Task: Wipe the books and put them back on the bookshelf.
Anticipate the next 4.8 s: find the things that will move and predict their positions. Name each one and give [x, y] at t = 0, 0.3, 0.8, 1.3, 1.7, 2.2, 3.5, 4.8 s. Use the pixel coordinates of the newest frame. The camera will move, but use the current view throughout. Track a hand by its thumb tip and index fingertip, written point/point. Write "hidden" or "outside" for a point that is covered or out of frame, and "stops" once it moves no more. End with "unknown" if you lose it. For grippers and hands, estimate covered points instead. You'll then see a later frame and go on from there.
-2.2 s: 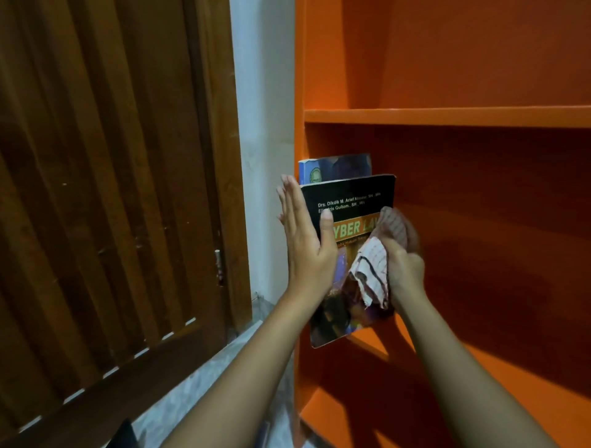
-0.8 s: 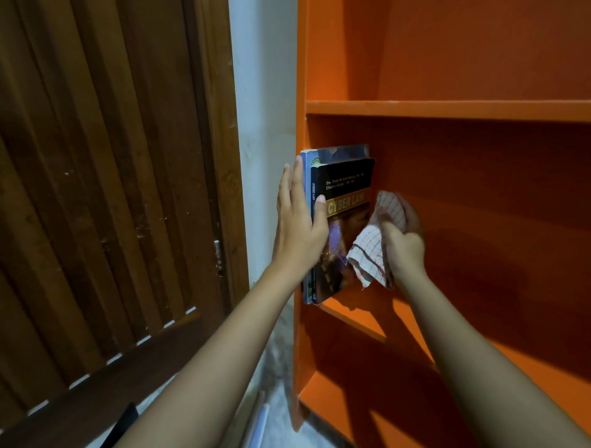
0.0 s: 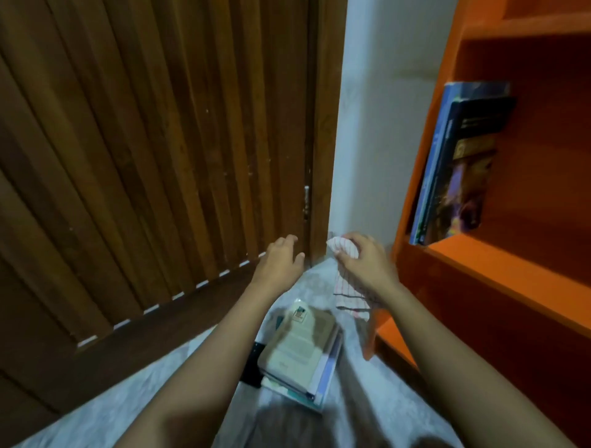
pink and white checked cloth: [349, 279] [329, 334] [324, 372] [315, 376] [315, 378] [317, 352] [315, 276] [357, 283]
pale green Kompilasi Hukum Telematika book: [297, 346] [297, 346] [302, 354] [297, 355] [295, 357] [298, 340] [313, 243] [317, 234]
left hand: [302, 250]/[296, 233] [285, 303]/[279, 293] [289, 339]/[284, 339] [281, 332]/[276, 328] [276, 331]/[273, 320] [283, 313]/[284, 304] [298, 255]/[288, 227] [276, 235]/[268, 209]
right hand: [337, 248]/[340, 238] [320, 318]/[322, 315] [319, 341]/[321, 341] [309, 345]/[316, 339] [310, 344]/[317, 341] [322, 330]/[326, 337] [326, 251]/[324, 237] [332, 276]/[355, 242]

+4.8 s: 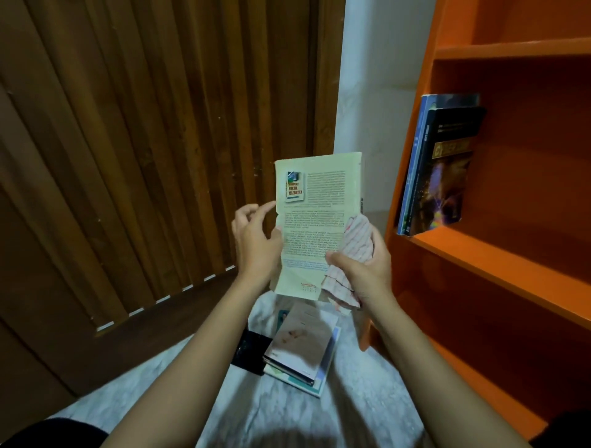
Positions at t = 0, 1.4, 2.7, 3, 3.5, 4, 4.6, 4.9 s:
pink and white checked cloth: [349, 260] [303, 218] [439, 221] [495, 202] [479, 194] [469, 192] [479, 196] [491, 193]
pale green Kompilasi Hukum Telematika book: [316, 226] [312, 256] [384, 222] [446, 196] [448, 188] [444, 188] [444, 187] [451, 182]
left hand: [281, 221]/[274, 200] [263, 186]/[261, 176] [352, 150]/[350, 143] [446, 122]/[438, 112] [455, 130]/[445, 109] [449, 136]/[446, 111] [455, 136]/[449, 109] [456, 137]/[450, 109]
right hand: [328, 255]/[347, 227] [307, 193]/[304, 177] [425, 191]/[423, 183] [485, 172]/[480, 174] [475, 167]/[470, 158] [470, 169]/[470, 163] [487, 164]/[493, 162] [503, 161]/[512, 157]

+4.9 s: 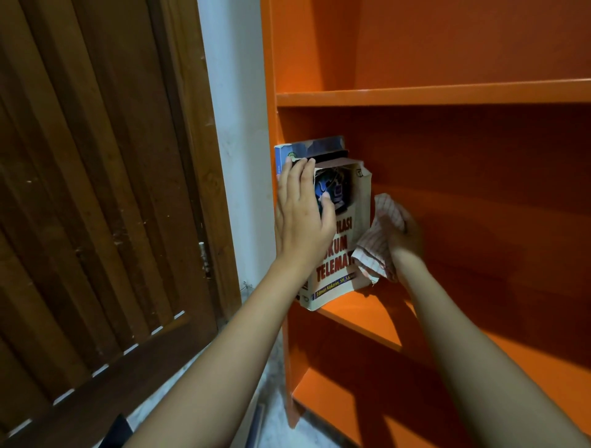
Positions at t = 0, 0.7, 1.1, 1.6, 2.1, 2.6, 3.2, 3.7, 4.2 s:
pink and white checked cloth: [377, 240] [348, 224] [242, 354] outside outside outside [185, 346] [183, 281] [114, 351]
white Allah book: [215, 445] [215, 445] [215, 445] [215, 445] [211, 441] outside [162, 364] [122, 349] [108, 324]
left hand: [322, 191]/[310, 160] [287, 195]/[280, 171] [198, 314]/[196, 298] [181, 439]/[175, 435] [186, 441]/[184, 446] [156, 442]/[162, 423] [117, 363]/[116, 336] [68, 363]/[54, 330] [46, 344]/[29, 312]
right hand: [380, 207]/[389, 200] [344, 186]/[348, 175] [234, 322]/[239, 315] [231, 417]/[232, 431] [230, 421]/[224, 433] [216, 444]/outside [197, 317]/[199, 306] [193, 246]/[197, 233] [122, 331]/[112, 310]

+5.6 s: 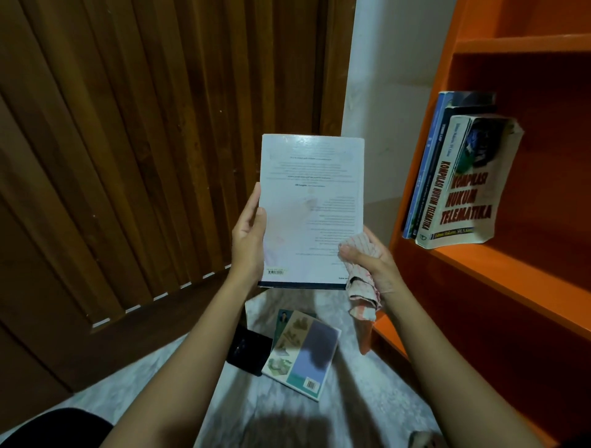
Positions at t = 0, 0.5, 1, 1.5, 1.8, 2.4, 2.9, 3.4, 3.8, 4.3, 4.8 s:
pink and white checked cloth: [361, 277] [339, 286] [330, 295] [330, 230] [345, 204] [323, 289] [384, 267] [511, 226] [508, 209] [498, 210] [508, 209]
white Allah book: [311, 211] [298, 223] [298, 224] [327, 251] [325, 250] [323, 238] [344, 234] [473, 212] [481, 193] [473, 192] [475, 188]
left hand: [264, 208]/[258, 185] [327, 190]/[276, 160] [281, 192]/[249, 173] [295, 183]/[280, 159] [290, 182]/[275, 162] [285, 182]/[271, 167] [310, 170]/[299, 152] [479, 140]/[475, 103] [485, 142]/[471, 111] [489, 149]/[466, 111] [485, 150]/[472, 108]
right hand: [339, 253]/[338, 225] [321, 269]/[332, 232] [313, 272]/[323, 242] [345, 191]/[347, 181] [360, 165]/[360, 164] [331, 260]/[332, 253] [402, 224]/[395, 221] [538, 173]/[519, 177] [534, 162]/[521, 164] [523, 169]/[519, 163] [541, 180]/[542, 171]

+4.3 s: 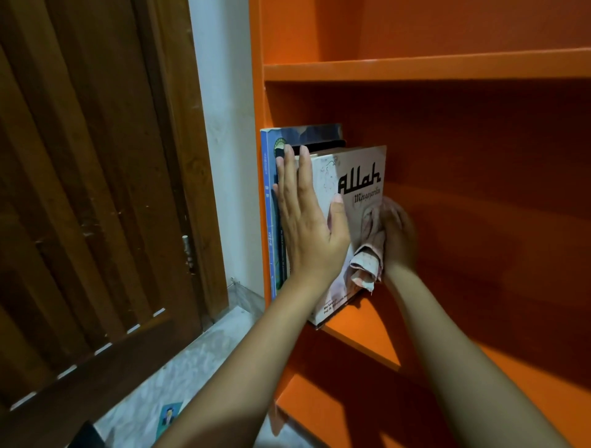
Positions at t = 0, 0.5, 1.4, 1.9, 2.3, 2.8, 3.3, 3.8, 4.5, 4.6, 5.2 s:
pink and white checked cloth: [368, 254] [377, 254] [227, 351] outside outside outside [191, 413] [105, 309] [99, 392] [120, 408] [186, 382]
blue and cream kolam book: outside outside outside outside outside outside [114, 390] [60, 374] [99, 339] [96, 341] [79, 324]
left hand: [335, 195]/[298, 152] [329, 197]/[302, 148] [182, 302]/[185, 279] outside outside outside [41, 402]/[33, 362] [14, 388]/outside [53, 350]/[26, 308] [40, 350]/[13, 311] outside
right hand: [382, 207]/[378, 200] [399, 219]/[399, 209] [223, 296]/[223, 291] [219, 442]/[216, 437] outside [212, 442]/[205, 429] [180, 370]/[183, 358] [96, 248]/[94, 243] [107, 331]/[110, 327] [124, 348]/[122, 348] [187, 332]/[195, 313]

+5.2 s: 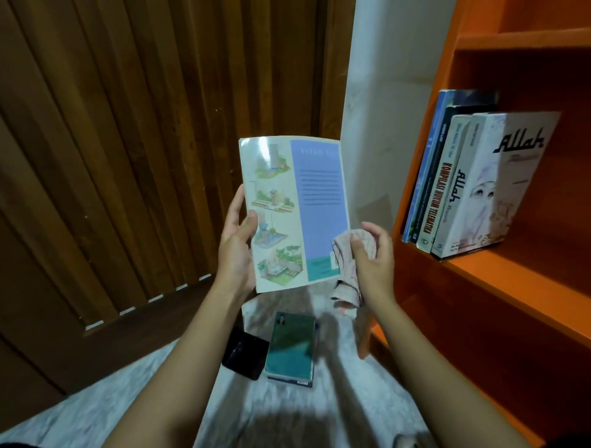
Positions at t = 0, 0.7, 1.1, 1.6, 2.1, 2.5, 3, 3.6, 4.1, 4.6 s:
pink and white checked cloth: [349, 268] [333, 295] [313, 304] [332, 256] [316, 245] [309, 175] [327, 221] [318, 266] [381, 241] [558, 187]
blue and cream kolam book: [295, 214] [293, 236] [282, 237] [306, 247] [302, 232] [328, 244] [315, 244] [298, 226] [340, 245] [512, 213]
left hand: [257, 211]/[247, 186] [301, 225]/[273, 197] [263, 219]/[251, 199] [281, 210]/[262, 181] [281, 195]/[263, 165] [294, 198]/[280, 165] [292, 202]/[281, 171] [263, 195]/[245, 174] [306, 200]/[298, 170] [475, 172]/[458, 134]
right hand: [354, 236]/[359, 225] [320, 257]/[322, 241] [305, 267]/[304, 254] [335, 220]/[345, 215] [313, 234]/[339, 210] [302, 187]/[310, 149] [335, 220]/[340, 194] [320, 265]/[326, 237] [389, 224]/[398, 204] [582, 159]/outside

